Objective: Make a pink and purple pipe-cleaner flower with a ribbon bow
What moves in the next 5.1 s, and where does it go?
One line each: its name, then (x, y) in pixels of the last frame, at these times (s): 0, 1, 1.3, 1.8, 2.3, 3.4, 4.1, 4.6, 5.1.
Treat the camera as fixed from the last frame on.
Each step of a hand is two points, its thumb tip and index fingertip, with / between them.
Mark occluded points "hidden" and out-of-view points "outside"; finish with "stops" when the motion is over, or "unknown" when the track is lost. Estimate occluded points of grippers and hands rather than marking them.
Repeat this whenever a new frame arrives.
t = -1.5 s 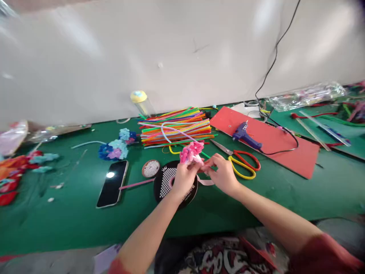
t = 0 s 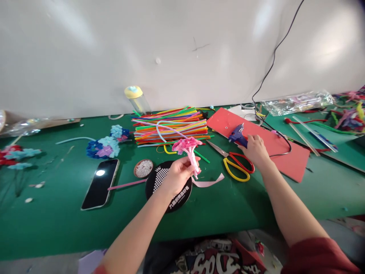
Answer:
blue hot glue gun: (240, 137) (239, 164) (233, 169) (231, 171) (231, 172) (231, 172) stops
left hand: (199, 166)/(199, 159) (192, 168)/(195, 165) (191, 170)/(194, 167) (191, 171)/(194, 170) (191, 173)/(195, 171) stops
right hand: (240, 144)/(245, 137) (242, 174)/(230, 164) (237, 180)/(226, 177) (235, 181)/(231, 182) (234, 181)/(229, 183) (234, 181)/(230, 180) (234, 182)/(227, 181) (233, 183)/(228, 181) (234, 184)/(231, 183)

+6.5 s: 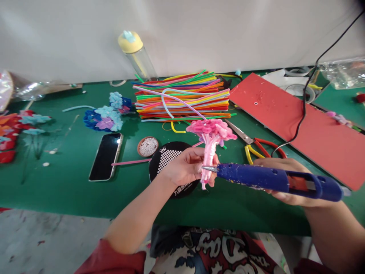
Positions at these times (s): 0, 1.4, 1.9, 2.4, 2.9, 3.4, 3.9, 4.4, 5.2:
pink pipe-cleaner flower: (210, 142) (211, 142) (208, 139) (203, 132) (207, 135) (204, 133) (179, 120) (182, 121) (205, 133)
blue hot glue gun: (277, 180) (278, 175) (300, 168) (319, 106) (295, 120) (297, 124) stops
left hand: (204, 170)/(214, 166) (205, 171)/(217, 163) (206, 164)/(214, 162) (209, 154)/(213, 147) (215, 159)/(217, 153) (216, 158)/(216, 151) (198, 141)/(198, 139) (199, 143)/(200, 141) (216, 159)/(215, 157)
right hand: (273, 194)/(258, 185) (273, 190)/(263, 184) (294, 188)/(268, 161) (298, 123)/(306, 122) (290, 129)/(305, 126) (248, 145)/(243, 137) (229, 151)/(228, 145) (221, 145)/(220, 141) (227, 166)/(214, 159)

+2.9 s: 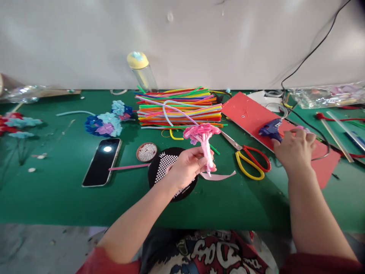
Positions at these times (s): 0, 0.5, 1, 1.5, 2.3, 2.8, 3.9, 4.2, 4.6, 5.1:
pink pipe-cleaner flower: (204, 140) (202, 138) (182, 127) (184, 128) (203, 138) (194, 134) (174, 126) (175, 126) (177, 126) (173, 126)
red and yellow scissors: (246, 156) (246, 156) (246, 156) (246, 156) (246, 156) (244, 154) (224, 159) stops
left hand: (211, 159)/(212, 155) (212, 159)/(211, 154) (197, 145)/(197, 143) (198, 146)/(198, 145) (212, 160)/(211, 159) (207, 153)/(205, 149) (193, 144)/(190, 138) stops
right hand: (270, 138)/(281, 136) (237, 151)/(233, 144) (222, 156)/(221, 150) (215, 150)/(214, 147) (220, 167)/(210, 160) (244, 156)/(248, 154) (229, 168)/(226, 154) stops

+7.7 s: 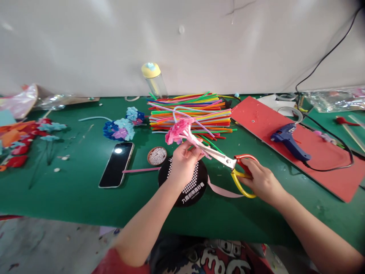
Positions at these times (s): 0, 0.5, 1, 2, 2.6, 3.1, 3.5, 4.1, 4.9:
pink pipe-cleaner flower: (183, 133) (189, 136) (191, 137) (206, 139) (217, 149) (220, 151) (220, 151) (218, 150) (223, 170)
red and yellow scissors: (235, 166) (235, 166) (233, 169) (247, 157) stops
left hand: (204, 147)/(200, 142) (208, 152)/(206, 145) (211, 153)/(206, 152) (214, 157)/(216, 144) (225, 167)/(226, 160) (228, 169)/(228, 159) (230, 171)/(228, 163) (225, 167)/(222, 161) (220, 171)/(223, 168)
right hand: (239, 172)/(236, 163) (236, 172)/(237, 166) (234, 174)/(233, 170) (249, 162)/(252, 155) (232, 202)/(228, 189) (236, 198)/(226, 170) (233, 195)/(223, 171) (235, 188)/(226, 172) (236, 194)/(233, 186)

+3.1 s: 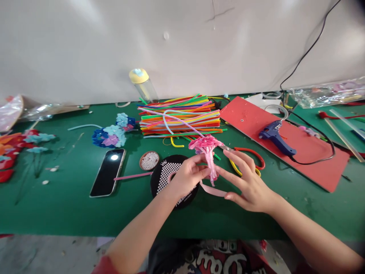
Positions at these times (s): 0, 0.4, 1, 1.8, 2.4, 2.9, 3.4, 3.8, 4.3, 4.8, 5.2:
pink pipe-cleaner flower: (208, 151) (208, 152) (206, 151) (212, 170) (190, 164) (146, 139) (137, 140) (135, 143) (128, 144) stops
black spool of pink ribbon: (174, 181) (174, 181) (174, 181) (174, 181) (174, 181) (174, 181) (174, 181) (174, 181) (174, 181) (184, 182) (203, 170)
left hand: (215, 169)/(216, 159) (217, 171)/(216, 163) (213, 167)/(211, 162) (209, 171)/(212, 168) (195, 159)/(188, 162) (144, 140)/(143, 135) (118, 134)/(124, 120) (131, 146)/(137, 137) (160, 159)/(156, 139) (180, 171)/(170, 153) (192, 163)/(177, 149)
right hand: (224, 197)/(214, 170) (222, 194)/(212, 171) (224, 187)/(214, 172) (225, 192)/(218, 185) (227, 182)/(222, 165) (227, 177)/(222, 161) (227, 176)/(222, 160) (226, 176)/(220, 161) (225, 176)/(218, 166) (220, 187)/(212, 171) (223, 176)/(222, 166)

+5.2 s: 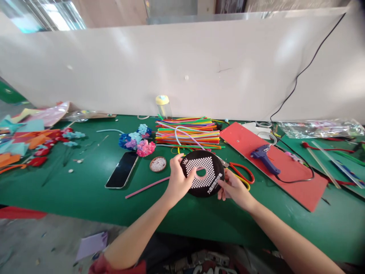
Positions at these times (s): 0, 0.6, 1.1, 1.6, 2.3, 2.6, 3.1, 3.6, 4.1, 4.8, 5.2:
black spool of pink ribbon: (201, 173) (248, 145) (245, 143) stops
pink pipe cleaner: (160, 182) (160, 182) (165, 177) (177, 181) (188, 176) (194, 169) (193, 173) (203, 162) (207, 151) (194, 153) (194, 153)
left hand: (194, 167)/(183, 155) (190, 173)/(191, 168) (181, 174)/(190, 173) (201, 180)/(207, 180) (202, 177)/(206, 173) (190, 169)/(197, 170) (192, 171)/(194, 168) (188, 169)/(189, 171) (175, 165)/(180, 165) (178, 139)/(183, 136) (189, 136)/(193, 137)
right hand: (216, 179)/(217, 174) (250, 155)/(252, 158) (242, 156)/(242, 163) (217, 181)/(213, 179) (225, 172)/(222, 173) (227, 172)/(225, 173) (219, 179)/(217, 179) (232, 166)/(229, 166) (239, 162)/(235, 161) (213, 136)/(210, 137) (209, 135)/(206, 137)

